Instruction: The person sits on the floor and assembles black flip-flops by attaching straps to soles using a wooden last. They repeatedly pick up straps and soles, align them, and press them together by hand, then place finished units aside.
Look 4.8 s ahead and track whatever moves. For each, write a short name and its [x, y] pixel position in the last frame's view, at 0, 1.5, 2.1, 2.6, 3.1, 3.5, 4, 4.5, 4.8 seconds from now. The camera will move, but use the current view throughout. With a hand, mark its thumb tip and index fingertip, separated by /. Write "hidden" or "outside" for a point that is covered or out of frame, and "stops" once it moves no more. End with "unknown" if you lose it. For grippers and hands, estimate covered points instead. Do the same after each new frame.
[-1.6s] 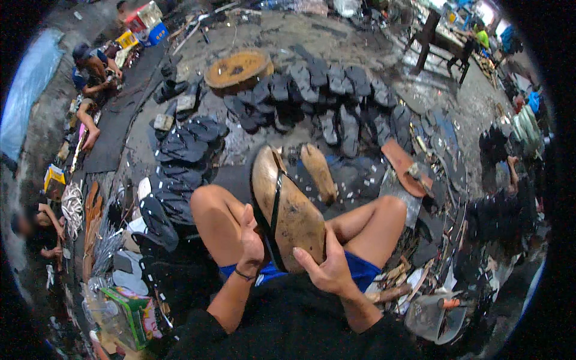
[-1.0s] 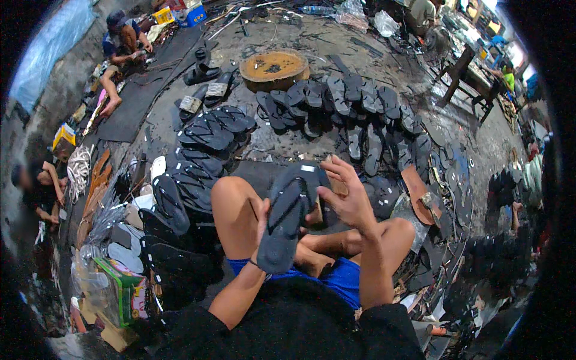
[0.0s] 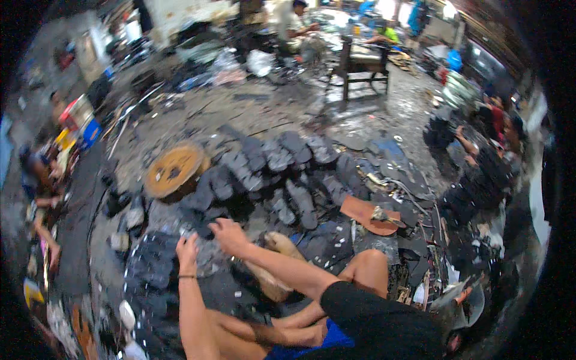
wooden shoe last: [269, 283] [269, 283] [269, 283] [269, 283] [269, 283] [274, 277] [287, 272] [284, 347] [291, 354]
black flip-flop: hidden [278, 327] outside outside outside [266, 347] [274, 340] [253, 341] [254, 345]
left hand: [192, 234]/[191, 236] [278, 322]/[267, 313] outside/[302, 356] outside outside [273, 349]/[266, 341] [274, 341]/[279, 325] [236, 351]/[261, 329] [235, 359]/[254, 337]
right hand: [221, 236]/[214, 225] [304, 319]/[305, 305] outside/[326, 355] outside outside [281, 305]/[281, 282] [300, 293]/[298, 273] outside/[306, 349] outside/[308, 355]

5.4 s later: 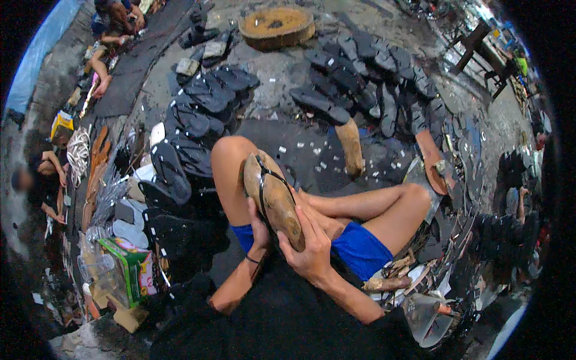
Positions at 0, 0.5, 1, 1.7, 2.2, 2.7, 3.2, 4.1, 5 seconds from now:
wooden shoe last: [275, 200] [291, 172] [308, 238] [305, 180] [358, 220] [361, 252] [405, 242] [336, 210] [325, 152]
black flip-flop: [264, 200] [281, 163] [326, 217] [285, 172] [340, 209] [342, 241] [373, 226] [308, 184] [298, 187]
left hand: [248, 196]/[273, 184] [293, 176]/[272, 150] [273, 289]/[297, 213] [325, 234]/[283, 171] [327, 194]/[323, 186] [324, 260]/[315, 274] [321, 263]/[333, 240] [286, 231]/[291, 204] [275, 167]/[306, 161]
right hand: [286, 235]/[302, 207] [294, 234]/[326, 185] [328, 254]/[308, 250] [310, 268]/[332, 213] [389, 244]/[349, 201] [398, 273]/[368, 243] [379, 267]/[361, 225] [319, 249]/[347, 197] [319, 146]/[312, 136]

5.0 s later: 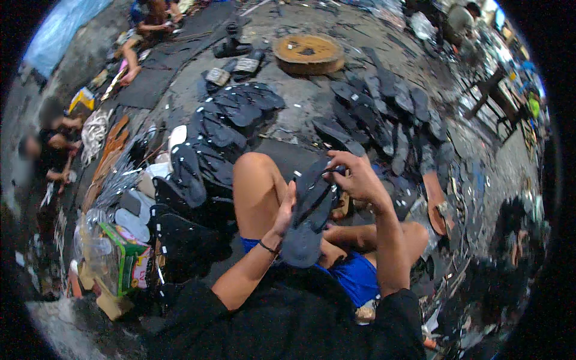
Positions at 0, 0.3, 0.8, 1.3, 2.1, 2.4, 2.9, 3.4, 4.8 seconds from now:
wooden shoe last: [341, 206] [341, 206] [341, 206] [341, 206] [341, 206] [341, 206] [378, 217] [308, 232] [326, 260]
black flip-flop: [309, 211] [235, 137] [216, 143] stops
black flip-flop: [337, 137] [335, 132] [333, 138] [315, 264] [304, 275] [292, 232] [305, 222] [279, 232] [328, 248]
left hand: [293, 189]/[322, 189] [231, 143]/[226, 136] [286, 171]/[276, 154] [306, 269]/[319, 246] [294, 279]/[302, 269] [297, 237]/[299, 220] [307, 223]/[318, 219] [262, 221]/[290, 217] [272, 307]/[301, 239]
right hand: [336, 177]/[331, 167] [339, 154]/[347, 149] [354, 167]/[356, 154] [332, 278]/[342, 249] [315, 291]/[319, 270] [328, 209]/[339, 188] [370, 248]/[367, 233] [297, 271]/[316, 244] [324, 290]/[312, 299]

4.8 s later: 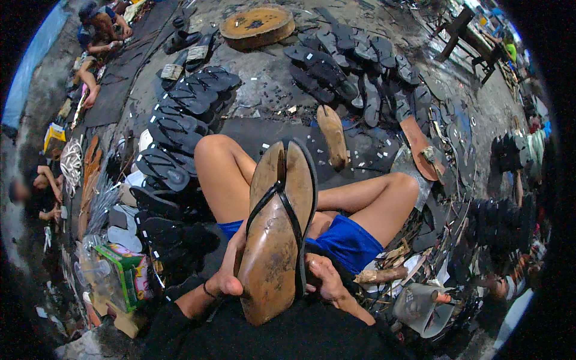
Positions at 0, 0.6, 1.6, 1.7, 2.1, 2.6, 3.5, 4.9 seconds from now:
wooden shoe last: [275, 232] [279, 182] [339, 248] [336, 248] [324, 233] [312, 216] [288, 184] [306, 142]
black flip-flop: [297, 216] [258, 171] [314, 229] [310, 229] [300, 207] [301, 193] [244, 140] [147, 200]
left hand: [236, 293]/[269, 212] [309, 235]/[255, 166] [294, 256]/[290, 266] [288, 259]/[283, 270] [281, 252]/[281, 249] [277, 242]/[276, 208] [206, 137]/[237, 129] [160, 198]/[137, 196]
right hand: [309, 262]/[299, 274] [287, 269]/[301, 206] [359, 268]/[335, 237] [353, 271]/[330, 241] [336, 265]/[321, 233] [285, 239]/[313, 197] [302, 206]/[306, 180] [339, 103]/[361, 85]

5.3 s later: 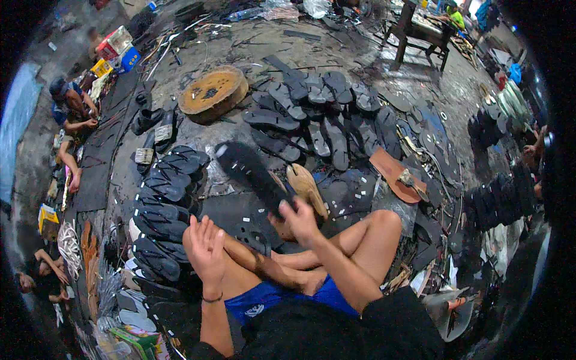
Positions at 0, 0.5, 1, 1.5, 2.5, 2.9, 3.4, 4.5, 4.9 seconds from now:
wooden shoe last: [307, 189] [307, 189] [307, 189] [309, 186] [257, 276] [257, 238] [252, 252] [222, 257] [261, 248]
black flip-flop: [255, 177] [277, 321] [276, 317] [259, 303] [232, 290] [230, 259] [228, 265] [230, 264] [263, 261]
left hand: [219, 233]/[201, 218] [281, 321]/[284, 297] [278, 322]/[277, 310] [265, 290]/[262, 273] [224, 275]/[253, 259] [262, 265]/[249, 241] [248, 271]/[251, 252] [246, 266]/[247, 249] [235, 261]/[237, 244]
right hand: [282, 203]/[278, 198] [314, 323]/[289, 306] [312, 324]/[289, 311] [307, 207]/[319, 186] [270, 307]/[275, 284] [274, 291]/[282, 268] [276, 313]/[289, 272] [278, 306]/[273, 273] [281, 319]/[277, 266]

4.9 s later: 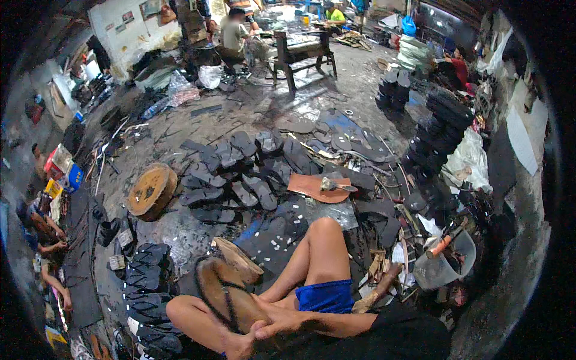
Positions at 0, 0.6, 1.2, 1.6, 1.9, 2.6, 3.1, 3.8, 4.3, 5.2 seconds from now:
wooden shoe last: [230, 297] [294, 308] [270, 302] [262, 296] [256, 293] [242, 283] [255, 245] stops
black flip-flop: [216, 295] [267, 299] [244, 288] [266, 306] [268, 308] [221, 286] [217, 267] hidden hidden hidden
black flip-flop: [261, 191] [261, 191] [261, 191] [261, 191] [261, 191] [261, 191] [261, 191] [261, 191] [216, 270] [253, 327]
left hand: [212, 312]/[210, 301] [268, 329]/[277, 323] [255, 332]/[248, 315] [269, 335]/[257, 322] [268, 339]/[259, 324] [191, 273]/[207, 261] [193, 254]/[215, 237] outside [194, 290]/[176, 285] [255, 335]/[244, 317]
right hand: [260, 338]/[242, 301] [300, 329]/[276, 310] [274, 319]/[263, 285] [269, 334]/[284, 299] [271, 335]/[287, 298] [261, 303]/[260, 284] [250, 249]/[250, 234] [260, 219]/[267, 213] [259, 272]/[254, 262] [264, 318]/[254, 303]

